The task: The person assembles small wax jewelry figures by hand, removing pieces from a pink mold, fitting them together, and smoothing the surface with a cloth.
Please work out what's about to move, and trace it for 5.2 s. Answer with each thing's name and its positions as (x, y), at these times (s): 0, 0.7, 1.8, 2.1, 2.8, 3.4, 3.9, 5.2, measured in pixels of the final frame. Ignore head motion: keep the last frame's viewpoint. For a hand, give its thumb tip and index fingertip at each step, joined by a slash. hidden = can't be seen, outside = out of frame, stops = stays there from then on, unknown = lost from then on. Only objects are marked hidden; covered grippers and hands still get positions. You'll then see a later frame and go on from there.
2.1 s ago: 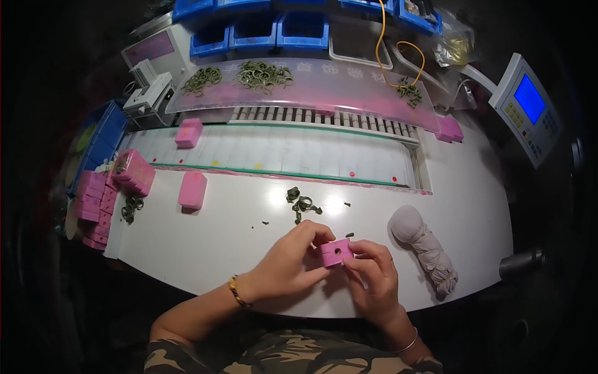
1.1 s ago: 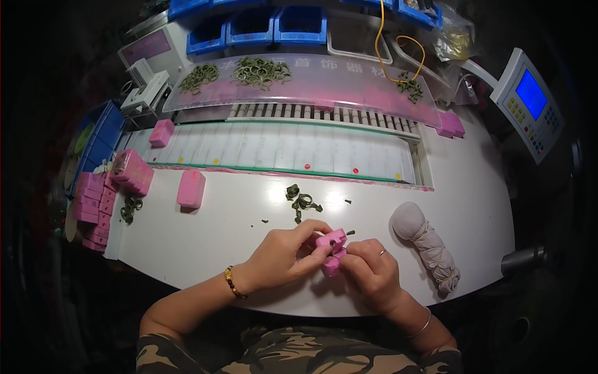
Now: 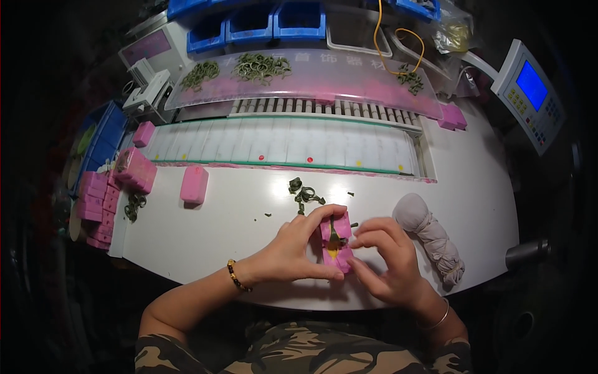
pink rubber mold: (336, 243) (337, 248) (339, 243) (342, 224) (339, 247) (353, 273) stops
gray cloth powder pouch: (429, 236) (429, 236) (423, 230) (391, 250) (412, 230) (450, 212) stops
green wax ring with sprue: (335, 237) (352, 212) (356, 202) (356, 202) (356, 202) (350, 204) (363, 189) (366, 187)
pink and yellow mold core: (342, 242) (352, 208) (360, 204) (360, 204) (360, 204) (347, 204) (356, 187) (360, 191)
left hand: (340, 279)/(340, 208) (340, 284)/(337, 197) (339, 287)/(340, 199) (336, 282)/(340, 197) (337, 282)/(337, 202) (348, 272)/(365, 248) (352, 192)/(355, 181) (367, 197)/(364, 182)
right hand: (355, 259)/(355, 243) (352, 223)/(350, 206) (425, 241)/(415, 204) (363, 259)/(346, 239) (404, 240)/(389, 218) (359, 213)/(356, 197) (367, 193)/(360, 191) (379, 192)/(382, 192)

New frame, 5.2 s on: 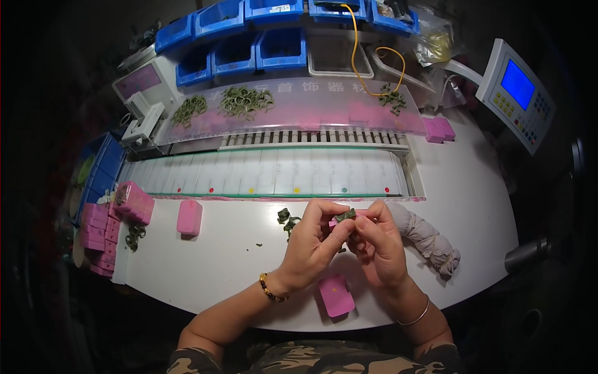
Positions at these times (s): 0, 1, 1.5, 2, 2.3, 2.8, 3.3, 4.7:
green wax ring with sprue: (345, 217) (340, 269) (335, 251) (271, 211) hidden hidden hidden hidden
pink and yellow mold core: (340, 221) (355, 272) (351, 248) (399, 218) (404, 222) (399, 226) (418, 208) (388, 217)
left hand: (348, 225)/(345, 210) (335, 250)/(347, 262) (337, 254)/(328, 239) (261, 193)/(278, 199) (218, 138)/(219, 147) (221, 106)/(238, 110) (264, 204)/(276, 202) (294, 259)/(304, 255)
right hand: (360, 219)/(363, 218) (342, 280)/(355, 267) (365, 237)/(374, 243) (410, 210)/(402, 222) (413, 218)/(407, 230) (412, 225)/(403, 232) (421, 225)/(428, 203) (398, 218)/(394, 204)

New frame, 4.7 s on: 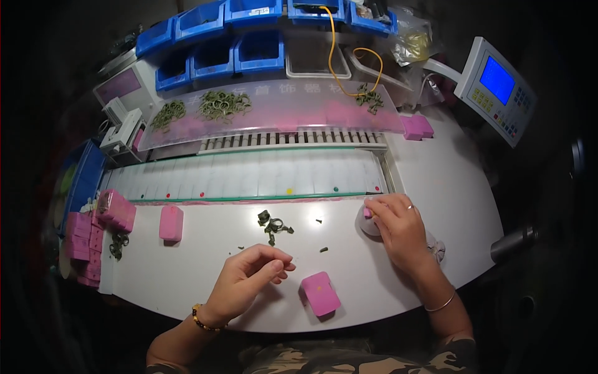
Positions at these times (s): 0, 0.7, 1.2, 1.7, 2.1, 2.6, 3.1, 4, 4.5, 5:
pink rubber mold: (320, 294) (325, 291) (303, 265) (301, 271) (303, 255) (308, 264) (300, 258) stops
pink and yellow mold core: (369, 212) (372, 205) (330, 284) hidden hidden hidden hidden (317, 257) (306, 257) (303, 254)
left hand: (278, 258)/(288, 254) (327, 314)/(330, 289) (304, 275)/(293, 258) (284, 257)/(281, 248) (298, 284)/(301, 255) (298, 273)/(298, 250) (288, 249)/(300, 242) (309, 292)/(313, 234) stops
right hand: (379, 213)/(374, 199) (381, 219)/(371, 194) (338, 292)/(329, 274) (324, 301)/(312, 287) (322, 296)/(313, 281) (327, 294)/(316, 280) (316, 304)/(305, 289) (325, 261)/(323, 243) (316, 254)/(322, 239) (315, 254)/(318, 235)

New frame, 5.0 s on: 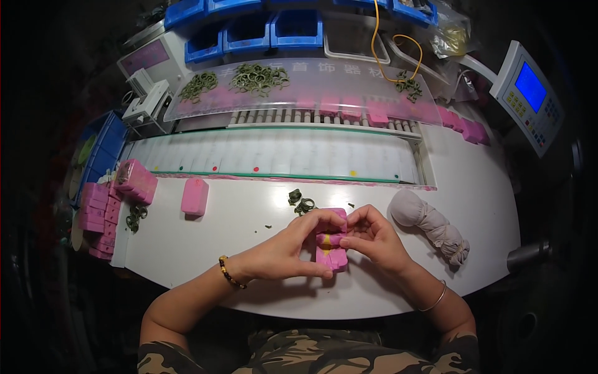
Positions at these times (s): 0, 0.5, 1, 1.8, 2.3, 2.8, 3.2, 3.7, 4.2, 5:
pink rubber mold: (332, 240) (334, 244) (335, 232) (333, 232) (335, 228) (336, 217) (323, 211) (228, 143) (225, 136) (225, 136)
pink rubber mold: (194, 196) (194, 196) (194, 196) (194, 196) (194, 196) (194, 196) (194, 196) (196, 196) (197, 196) (338, 255)
left hand: (331, 278)/(342, 223) (333, 274)/(335, 244) (326, 245)/(331, 229) (331, 245)/(329, 218) (332, 237)/(333, 214) (340, 241)/(331, 209) (320, 233)/(307, 202) (236, 149)/(222, 142) (213, 185)/(190, 156) (328, 274)/(335, 247)
right hand: (343, 242)/(348, 222) (344, 247)/(346, 227) (349, 238)/(348, 222) (335, 248)/(341, 224) (335, 243)/(345, 221) (357, 206)/(353, 210) (372, 203)/(355, 208) (377, 234)/(370, 230) (373, 247)/(367, 241) (350, 271)/(348, 257)

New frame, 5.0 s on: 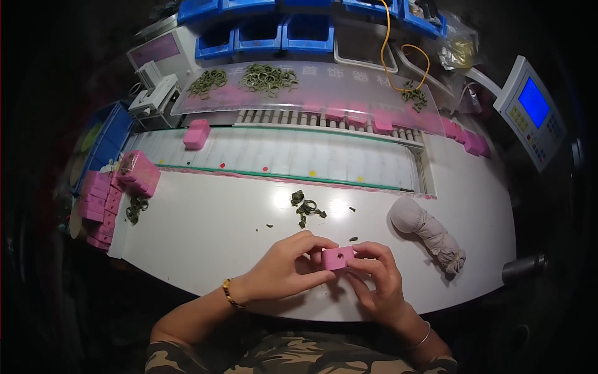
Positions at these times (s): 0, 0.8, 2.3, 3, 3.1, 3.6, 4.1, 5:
pink rubber mold: (338, 257) (330, 254) (331, 260) (326, 258) (341, 231) (330, 254) (339, 283) (336, 283)
gray cloth powder pouch: (428, 232) (428, 232) (428, 232) (386, 239) (362, 263) (374, 279) (440, 231) (440, 231)
green wax ring with sprue: hidden (331, 256) (362, 223) (363, 223) (363, 223) (363, 223) (357, 224) (357, 206)
pink and orange mold core half: hidden (339, 256) (370, 221) (369, 221) (369, 221) (369, 221) (367, 216) (364, 208)
pink and orange mold core half: hidden (323, 258) (353, 221) (354, 221) (354, 220) (354, 220) (350, 219) hidden
left hand: (327, 275)/(336, 249) (316, 238)/(326, 237) (332, 292)/(340, 235) (323, 290)/(331, 230) (327, 292)/(338, 232) (329, 289)/(337, 247) (333, 310)/(339, 305) (336, 191)/(344, 202)
right hand: (348, 274)/(348, 259) (345, 276)/(345, 275) (362, 228)/(366, 208) (378, 253)/(366, 229) (344, 270)/(321, 253) (371, 288)/(346, 275) (362, 234)/(357, 214) (356, 217)/(366, 203)

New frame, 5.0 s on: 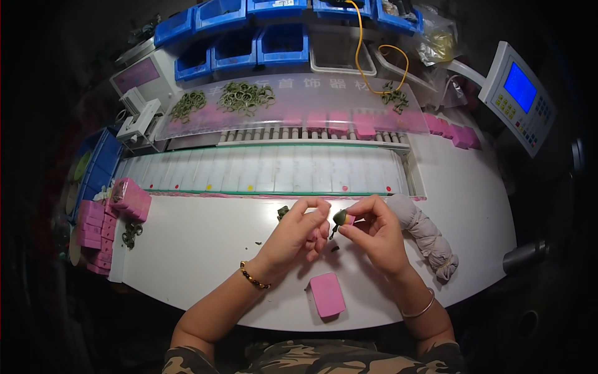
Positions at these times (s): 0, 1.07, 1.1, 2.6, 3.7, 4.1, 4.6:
green wax ring with sprue: (339, 219) (328, 226) (326, 225) (277, 172) hidden hidden hidden
pink and orange mold core half: (349, 219) (352, 219) (357, 216) (365, 218) (365, 247) (357, 259) (354, 268)
pink and orange mold core half: hidden hidden hidden hidden (320, 238) (335, 262) (341, 271)
left hand: (318, 204)/(328, 214) (317, 211)/(327, 210) (317, 210)/(327, 210) (287, 182)/(288, 181) (325, 241)/(333, 223) (334, 267)/(340, 242) (331, 277)/(332, 270)
right hand: (341, 228)/(350, 213) (346, 234)/(356, 209) (352, 226)/(362, 198) (353, 220)/(352, 214) (364, 257)/(365, 239) (358, 269)/(364, 251) (352, 278)/(362, 261)

